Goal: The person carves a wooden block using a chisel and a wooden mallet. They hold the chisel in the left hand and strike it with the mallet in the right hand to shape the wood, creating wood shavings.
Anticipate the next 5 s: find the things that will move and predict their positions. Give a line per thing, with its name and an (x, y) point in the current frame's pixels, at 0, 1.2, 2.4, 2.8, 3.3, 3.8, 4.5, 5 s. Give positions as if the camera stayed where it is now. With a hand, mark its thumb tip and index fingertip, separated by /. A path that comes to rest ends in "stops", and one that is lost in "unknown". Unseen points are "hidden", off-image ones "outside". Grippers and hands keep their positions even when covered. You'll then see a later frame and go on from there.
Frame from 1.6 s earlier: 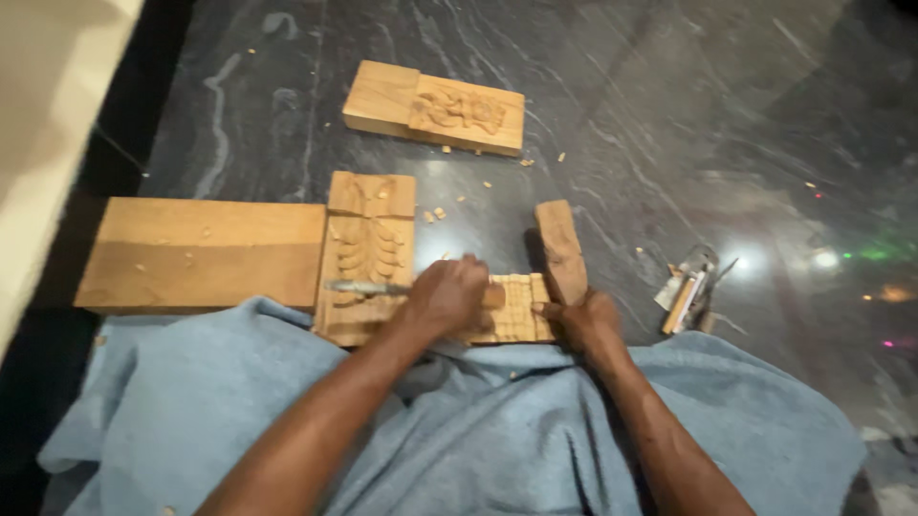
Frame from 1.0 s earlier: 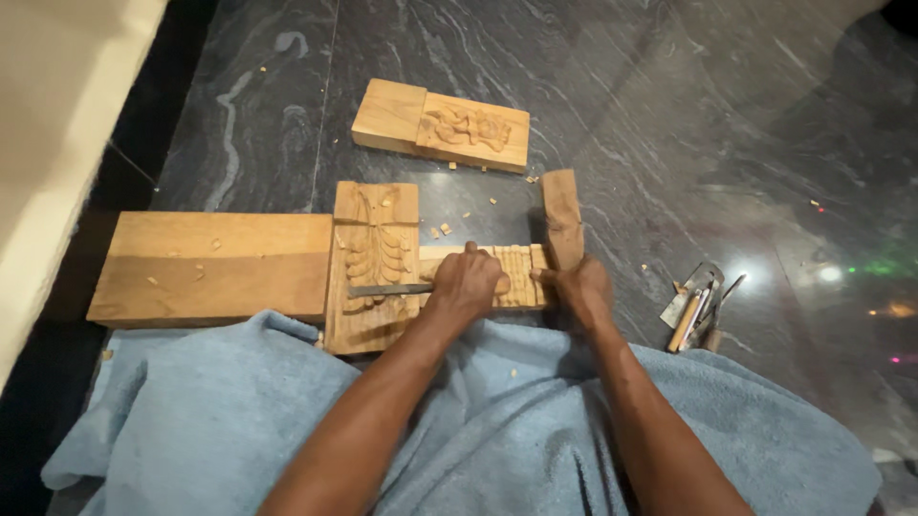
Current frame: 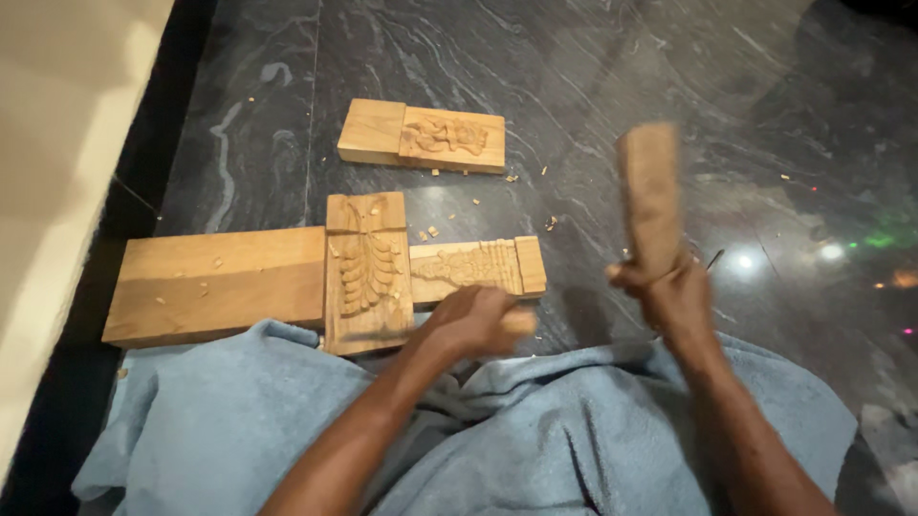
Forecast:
wooden-handled chisel: (456, 328) (577, 253) (577, 260) (572, 257) (583, 252) (581, 264) stops
plank-shaped wooden mallet: (654, 212) (803, 214) (704, 237) (682, 242) (737, 224) (764, 223) (697, 243) (706, 238)
left hand: (510, 344)/(513, 327) (631, 240)/(619, 229) (625, 244)/(620, 231) (619, 243)/(616, 224) (642, 235)/(623, 235) (625, 247)/(618, 241) (626, 248)/(619, 240) (618, 249)/(614, 238)
right hand: (613, 270)/(630, 266) (732, 242)/(763, 243) (687, 275)/(688, 260) (664, 290)/(681, 270) (678, 265)/(703, 274) (693, 266)/(721, 268) (691, 279)/(691, 291) (673, 302)/(685, 282)

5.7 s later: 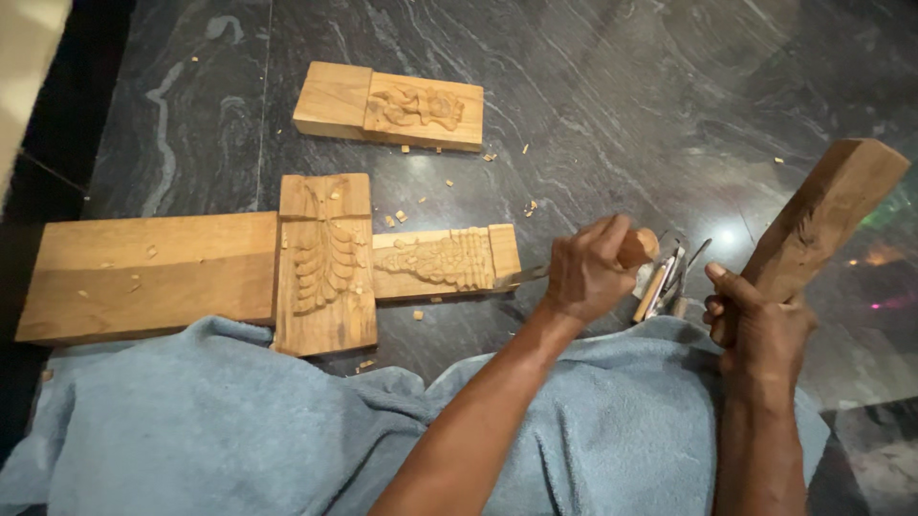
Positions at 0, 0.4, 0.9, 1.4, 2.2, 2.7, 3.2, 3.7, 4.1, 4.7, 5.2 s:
wooden-handled chisel: (579, 264) (576, 266) (574, 266) (558, 258) (513, 230) (515, 225) (508, 235) (506, 216) (512, 225) (518, 227) (519, 243)
plank-shaped wooden mallet: (806, 234) (829, 235) (814, 238) (741, 241) (735, 234) (858, 223) (571, 191) (744, 178) (745, 182) (854, 178) (625, 185)
left hand: (636, 245)/(629, 237) (627, 250)/(617, 247) (619, 251)/(615, 239) (615, 230)/(598, 220) (556, 212)/(551, 209) (559, 203)/(555, 194) (549, 216)/(535, 217) (547, 181)/(536, 187) (554, 196)/(543, 201) (557, 202)/(549, 201) (556, 229)/(547, 226)
right hand: (715, 270)/(749, 272) (731, 273)/(770, 279) (710, 290)/(710, 303) (673, 296)/(712, 289) (669, 294)/(701, 294) (733, 270)/(756, 282) (629, 225)/(644, 203) (654, 237)/(699, 218) (653, 238)/(706, 213) (724, 224)/(756, 231) (619, 240)/(666, 224)

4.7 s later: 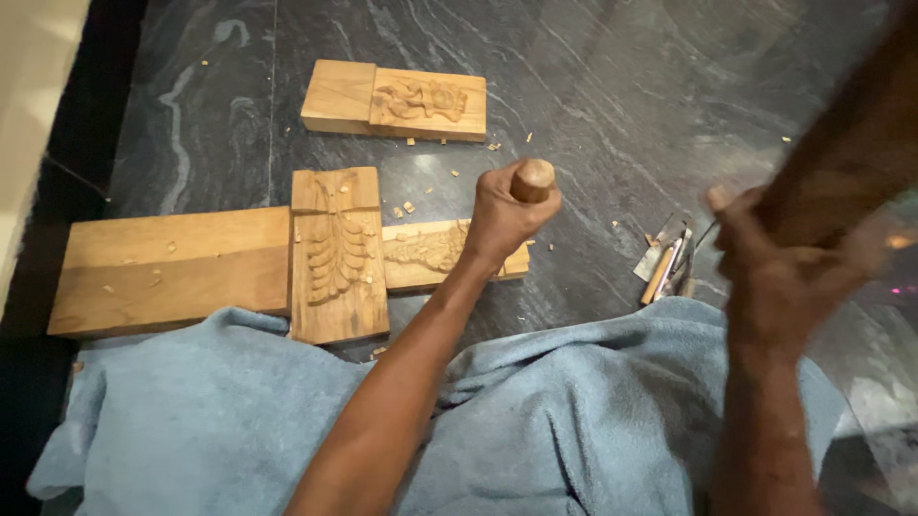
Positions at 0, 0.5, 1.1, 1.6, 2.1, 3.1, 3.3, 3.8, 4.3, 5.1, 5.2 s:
wooden-handled chisel: (519, 218) (521, 233) (515, 209) (517, 218) (519, 226) (532, 242) (531, 244) (509, 199) (507, 214) (493, 204) (484, 192)
plank-shaped wooden mallet: (846, 151) (622, 170) (737, 179) (745, 181) (579, 165) (906, 199) (605, 190) (777, 191) (776, 193) (642, 169) (661, 169)
left hand: (556, 191)/(549, 191) (556, 217)/(547, 215) (551, 172)/(544, 176) (554, 187)/(546, 190) (553, 200)/(546, 200) (572, 221)/(566, 215) (564, 232)/(559, 217) (548, 162)/(539, 167) (544, 179)/(533, 185) (513, 179)/(517, 174) (513, 159)/(509, 157)
right hand: (720, 203)/(752, 208) (619, 225)/(663, 207) (659, 244)/(710, 231) (660, 243)/(716, 225) (640, 229)/(660, 191) (742, 203)/(752, 216) (642, 254)/(669, 235) (672, 247)/(710, 246) (672, 252)/(720, 243) (611, 241)/(662, 213) (632, 243)/(680, 223)

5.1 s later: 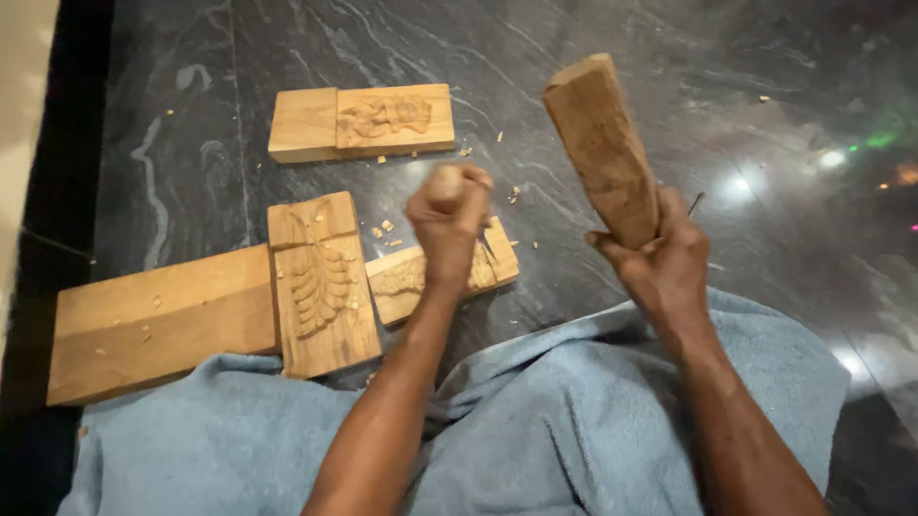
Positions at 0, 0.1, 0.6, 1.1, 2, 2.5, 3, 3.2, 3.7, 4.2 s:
wooden-handled chisel: (463, 215) (451, 205) (463, 209) (491, 194) (490, 213) (497, 225) (493, 216) (490, 206) (501, 224) (485, 217)
plank-shaped wooden mallet: (608, 158) (629, 154) (722, 143) (723, 138) (732, 132) (617, 142) (797, 117) (859, 143) (751, 107) (747, 122)
left hand: (480, 187)/(482, 182) (474, 168)/(470, 167) (498, 166)/(479, 155) (515, 157)/(512, 152) (531, 173)/(521, 184) (533, 190)/(525, 182) (525, 184)/(519, 187) (521, 167)/(512, 176) (541, 198)/(533, 195) (517, 183)/(511, 189)
right hand: (589, 234)/(635, 199) (612, 232)/(656, 206) (647, 216)/(690, 193) (643, 214)/(683, 199) (652, 211)/(702, 184) (616, 210)/(651, 172) (685, 186)/(739, 169) (712, 168)/(734, 192) (650, 171)/(676, 161) (650, 202)/(713, 160)

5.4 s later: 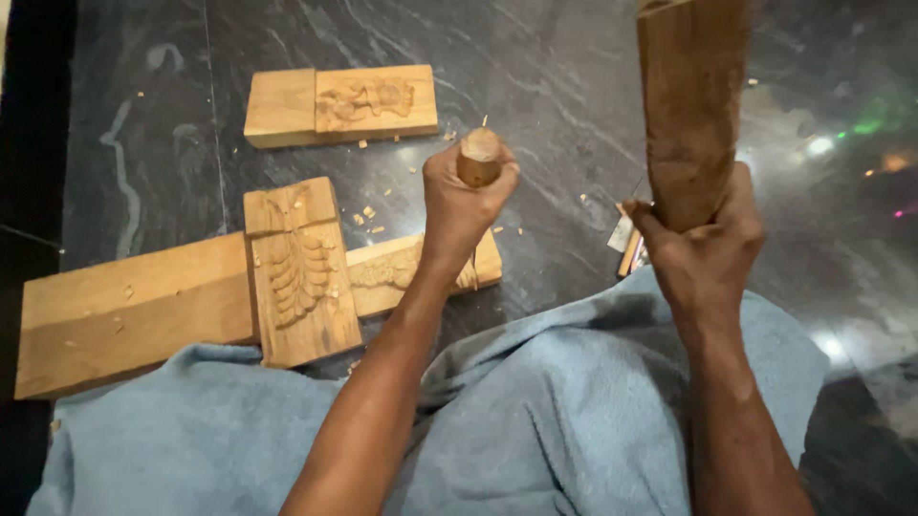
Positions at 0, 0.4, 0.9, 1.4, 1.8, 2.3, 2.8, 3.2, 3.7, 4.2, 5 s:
wooden-handled chisel: (476, 204) (479, 219) (481, 210) (482, 208) (499, 221) (486, 230) (384, 277) (381, 294) (436, 179) (463, 213) (487, 222)
plank-shaped wooden mallet: (693, 118) (777, 108) (686, 118) (747, 120) (788, 123) (580, 168) (511, 183) (511, 203) (664, 115) (745, 111) (816, 130)
small wooden block with tiered tower carving: (420, 271) (420, 271) (420, 271) (420, 271) (420, 271) (420, 271) (443, 261) (439, 277) (430, 285) stops
left hand: (514, 168)/(510, 166) (515, 190)/(509, 190) (515, 183)/(508, 179) (521, 173)/(513, 171) (538, 193)/(529, 184) (529, 195)/(522, 185) (439, 267)/(432, 243) (442, 310)/(431, 267) (475, 134)/(471, 131) (500, 179)/(496, 185) (530, 199)/(518, 202)
right hand: (632, 198)/(688, 173) (660, 177)/(716, 157) (615, 212)/(671, 183) (643, 199)/(711, 167) (648, 197)/(695, 186) (588, 243)/(625, 211) (500, 244)/(518, 220) (504, 262)/(522, 240) (606, 182)/(637, 175) (662, 164)/(693, 161) (694, 142)/(705, 160)

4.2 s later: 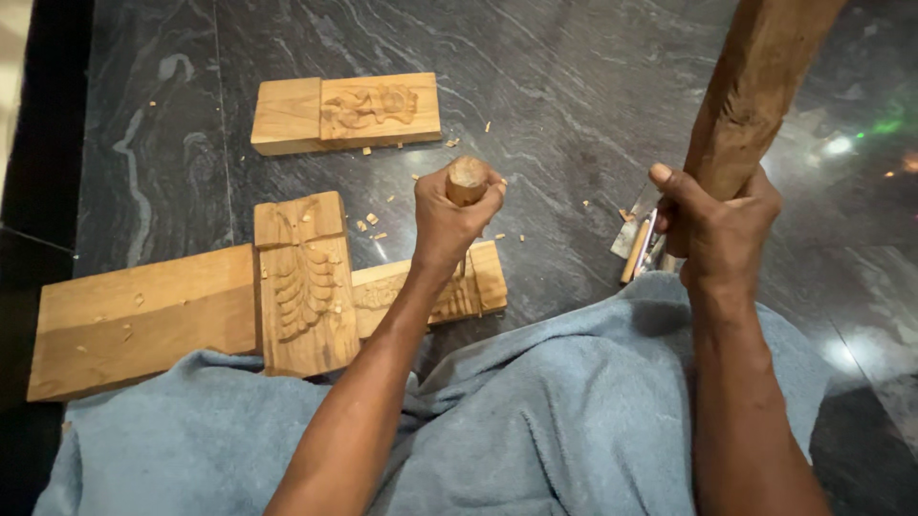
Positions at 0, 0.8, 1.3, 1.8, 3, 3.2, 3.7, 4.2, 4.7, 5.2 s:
wooden-handled chisel: (465, 218) (489, 227) (458, 204) (469, 217) (459, 208) (464, 207) (470, 211) (460, 197) (459, 199) (465, 194)
plank-shaped wooden mallet: (746, 115) (815, 134) (663, 128) (667, 125) (667, 123) (702, 108) (627, 96) (666, 115) (678, 106) (732, 76)
left hand: (501, 184)/(498, 190) (531, 204)/(520, 206) (488, 168)/(489, 173) (502, 188)/(499, 192) (490, 175)/(489, 179) (497, 178)/(495, 183) (504, 185)/(502, 188) (487, 164)/(490, 164) (488, 167)/(488, 168) (496, 160)/(490, 173)
right hand: (662, 168)/(694, 165) (692, 147)/(703, 165) (618, 202)/(659, 170) (623, 201)/(666, 170) (626, 200)/(672, 175) (635, 180)/(693, 148) (589, 156)/(622, 147) (624, 189)/(677, 160) (626, 181)/(676, 159) (615, 123)/(682, 87)

